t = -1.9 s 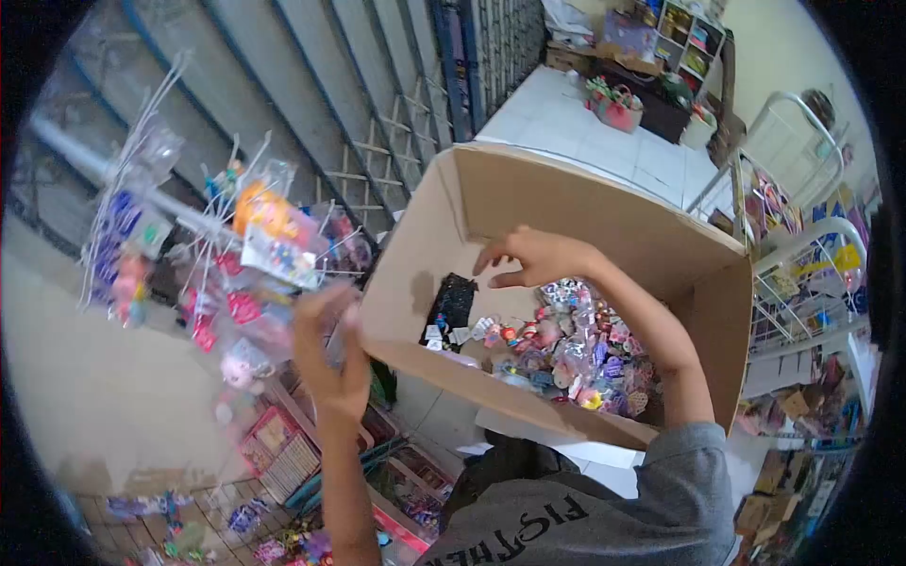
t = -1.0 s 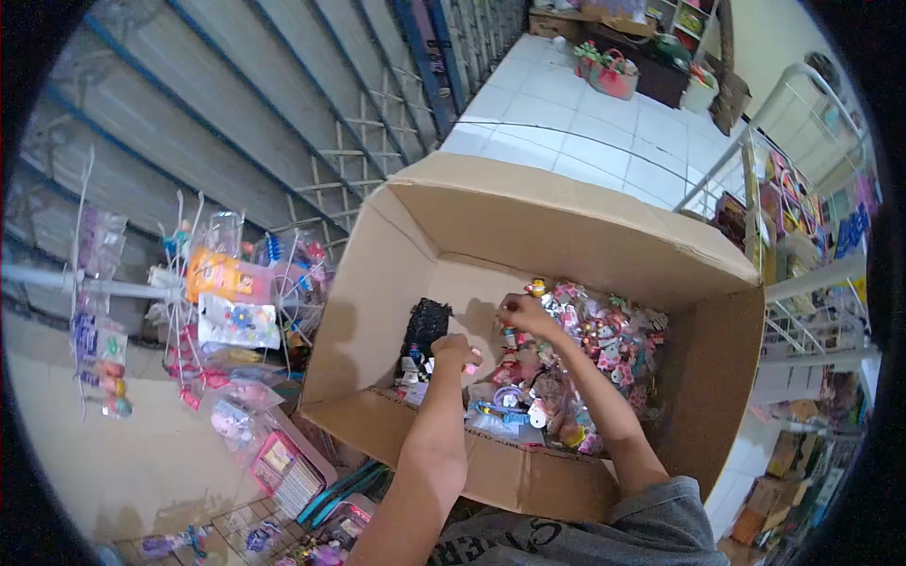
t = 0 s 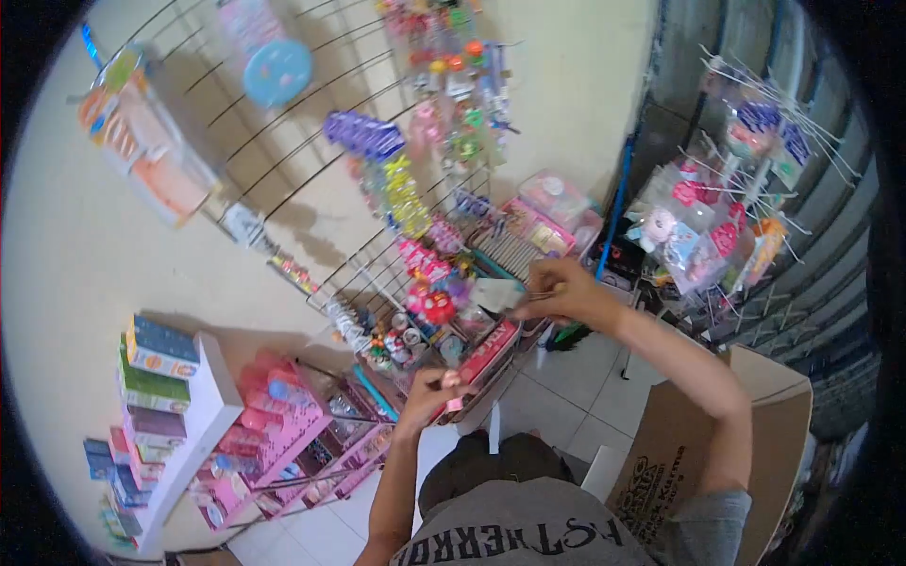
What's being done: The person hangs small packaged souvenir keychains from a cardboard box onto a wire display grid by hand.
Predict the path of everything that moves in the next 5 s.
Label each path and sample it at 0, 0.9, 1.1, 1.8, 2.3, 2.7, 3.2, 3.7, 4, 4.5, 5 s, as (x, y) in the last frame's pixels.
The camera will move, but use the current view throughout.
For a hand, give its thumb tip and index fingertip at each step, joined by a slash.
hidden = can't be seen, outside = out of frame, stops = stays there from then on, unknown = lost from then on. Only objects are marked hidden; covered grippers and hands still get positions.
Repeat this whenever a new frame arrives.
pink figure keychain with white tag: (452, 389) (424, 418) (428, 415) (388, 432) (380, 405) (384, 393) (394, 390) (395, 385) (382, 361) hidden hidden
red figure keychain with white tag: (510, 301) (501, 326) (461, 343) (375, 360) (365, 337) (375, 351) hidden hidden hidden hidden hidden
left hand: (465, 391)/(466, 384) (428, 411)/(420, 390) (429, 407)/(414, 379) (383, 430)/(365, 406) (376, 411)/(364, 382) (380, 400)/(373, 371) (394, 395)/(383, 369) (396, 389)/(385, 367) (381, 366)/(373, 353) (480, 387)/(480, 374) (801, 437)/(810, 427)
right hand: (522, 315)/(546, 301) (496, 307)/(490, 311) (457, 331)/(452, 337) (373, 359)/(372, 362) (359, 333)/(358, 333) (366, 331)/(364, 329) (367, 356)/(373, 353) (370, 355)/(375, 354) (362, 336)/(366, 332) outside/(649, 561) unknown

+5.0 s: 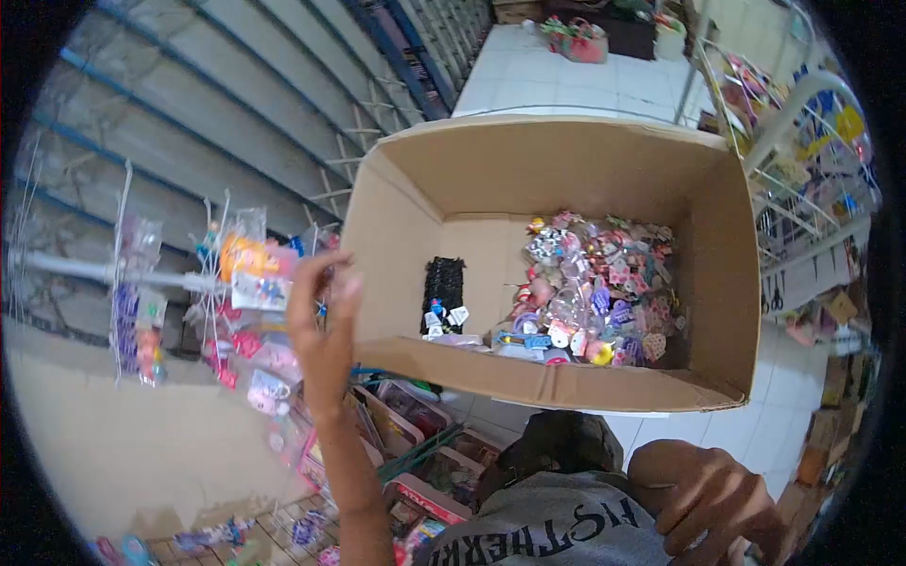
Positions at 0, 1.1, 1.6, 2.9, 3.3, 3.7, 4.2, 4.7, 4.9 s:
bunch of purple strap keychains: (521, 352) (565, 316) (430, 424) outside outside outside (204, 554) (187, 538) (194, 536)
blue braided keychain with pink card: (527, 340) (568, 297) (420, 381) outside outside (376, 546) (360, 514) (268, 480) (241, 488)
left hand: (356, 284)/(343, 259) (550, 308)/(559, 294) (413, 410)/(429, 357) outside outside outside (201, 562)/(201, 544) (175, 544)/(172, 533) (195, 543)/(201, 544)

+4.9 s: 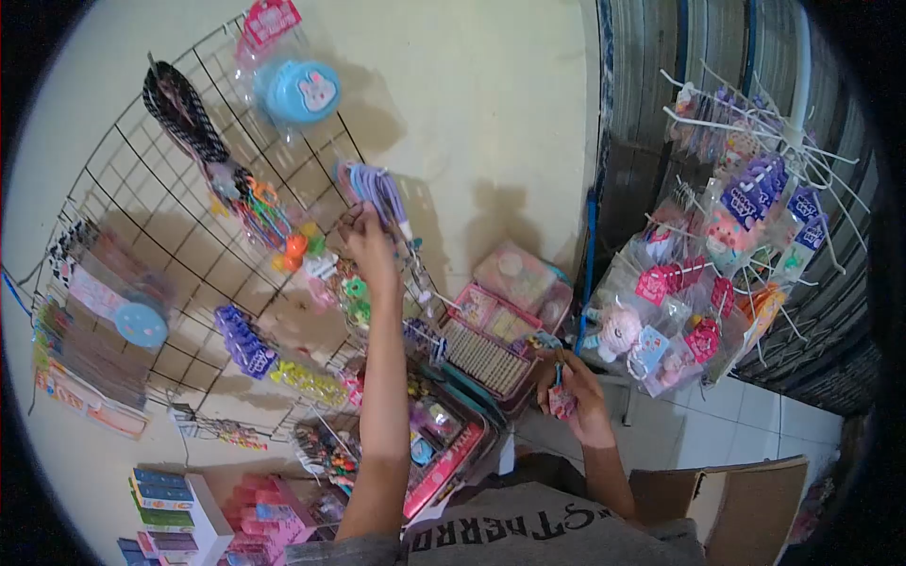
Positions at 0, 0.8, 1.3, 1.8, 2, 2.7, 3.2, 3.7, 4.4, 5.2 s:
blue braided keychain with pink card: (559, 393) (410, 424) (395, 448) (396, 426) (390, 422) (320, 327) (317, 312) (329, 312) (361, 315) (253, 204)
left hand: (370, 211)/(367, 211) (364, 431)/(381, 442) (364, 481)/(379, 488) (395, 466)/(411, 472) (394, 463)/(410, 469) (382, 470)/(391, 473) (371, 471)/(381, 478) (367, 467)/(377, 475) (369, 465)/(379, 472) (357, 471)/(369, 478)
right hand: (571, 364)/(548, 352) (445, 417)/(430, 412) (419, 423)/(423, 417) (395, 386)/(398, 380) (381, 381)/(384, 374) (324, 304)/(321, 264) (320, 286)/(321, 239) (331, 280)/(335, 234) (367, 284)/(370, 246) (222, 144)/(238, 101)

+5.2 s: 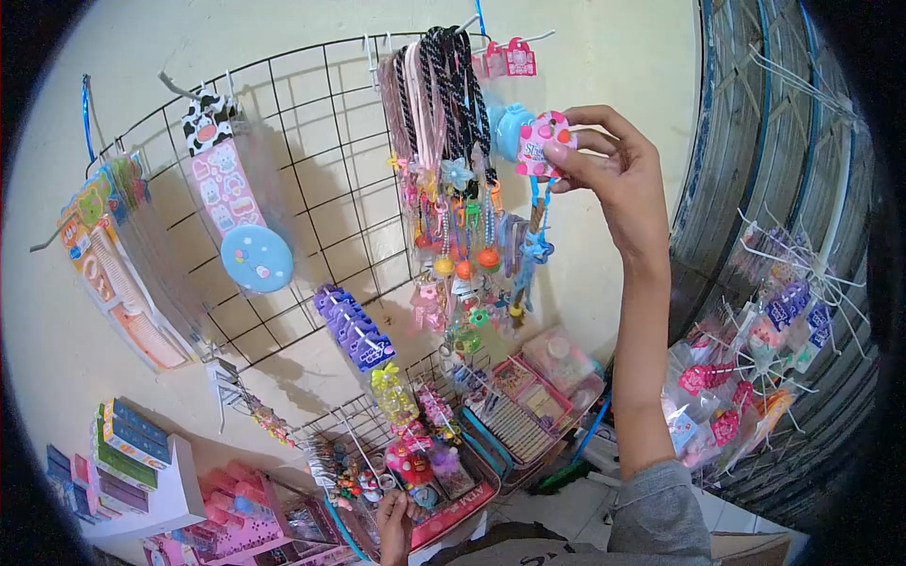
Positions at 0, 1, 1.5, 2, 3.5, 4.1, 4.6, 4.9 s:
blue braided keychain with pink card: (539, 205) (513, 157) (460, 412) (450, 468) (498, 405) hidden hidden hidden
left hand: (399, 494)/(408, 503) (394, 503)/(396, 494) (459, 498)/(460, 495) (451, 509)/(450, 509) (466, 551)/(466, 553) unknown
right hand: (556, 148)/(559, 123) (525, 102)/(521, 73) (473, 389)/(468, 368) (468, 441)/(465, 428) (509, 426)/(515, 411) unknown

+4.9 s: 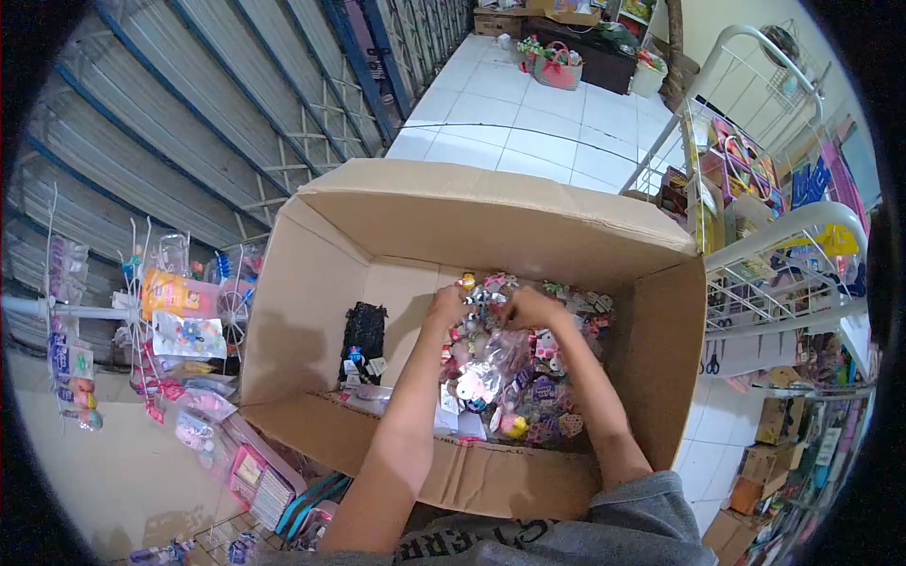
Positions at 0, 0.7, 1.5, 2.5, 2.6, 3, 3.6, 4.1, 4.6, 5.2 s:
red cord strap with blue bell: hidden (376, 318) (176, 546) hidden hidden hidden hidden hidden hidden hidden
clear packet with polka-dot card: (484, 361) (436, 309) (177, 546) hidden hidden hidden hidden hidden outside (186, 553)
clear packet with purple card: hidden (459, 294) hidden hidden hidden hidden hidden hidden outside (157, 561)
left hand: (472, 311)/(461, 302) (365, 325)/(382, 311) (145, 561)/(139, 555) unknown
right hand: (511, 329)/(503, 322) (468, 281)/(473, 281) (144, 527)/(135, 515) unknown

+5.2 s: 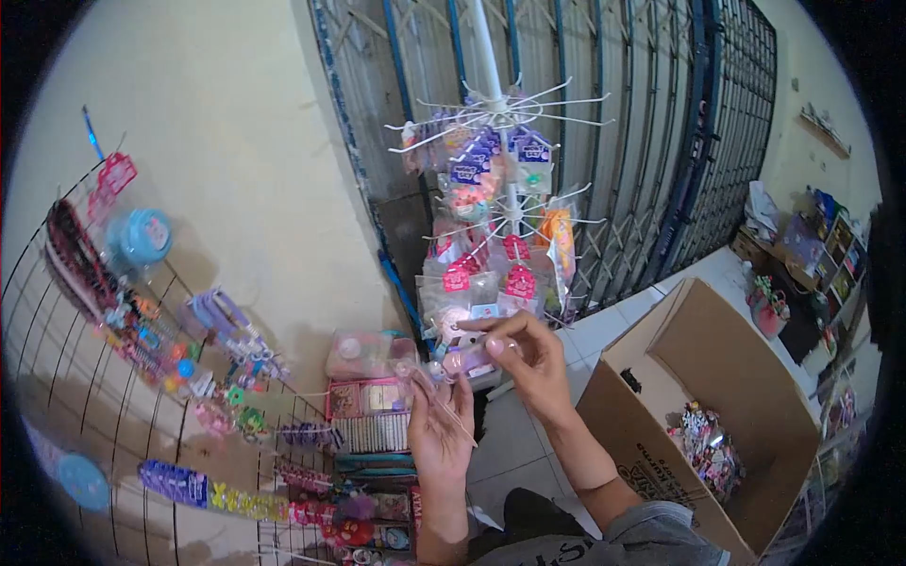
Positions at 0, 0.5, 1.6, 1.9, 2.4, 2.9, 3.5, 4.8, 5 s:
clear packet with polka-dot card: (432, 393) (444, 297) (423, 214) (435, 190) (449, 191) (469, 201) (539, 198) (552, 171) (552, 171)
clear packet with purple card: (470, 361) (511, 270) (522, 201) (516, 187) (554, 167) (534, 163) (534, 163) hidden hidden
white revolving display rack: (510, 205) (509, 189) (501, 185) stops
left hand: (412, 391)/(406, 362) (418, 286)/(436, 264) (394, 198)/(403, 181) (411, 174)/(419, 155) (431, 174)/(438, 154) (447, 183)/(444, 169) (477, 218)/(472, 197) (599, 255)/(605, 243) (742, 338)/(738, 326)
right hand: (492, 345)/(489, 343) (558, 243)/(523, 247) (531, 197)/(545, 178) (525, 181)/(536, 165) (554, 186)/(556, 175) (525, 198)/(532, 172) (560, 196)/(567, 195) (613, 199)/(631, 199) (727, 293)/(736, 298)

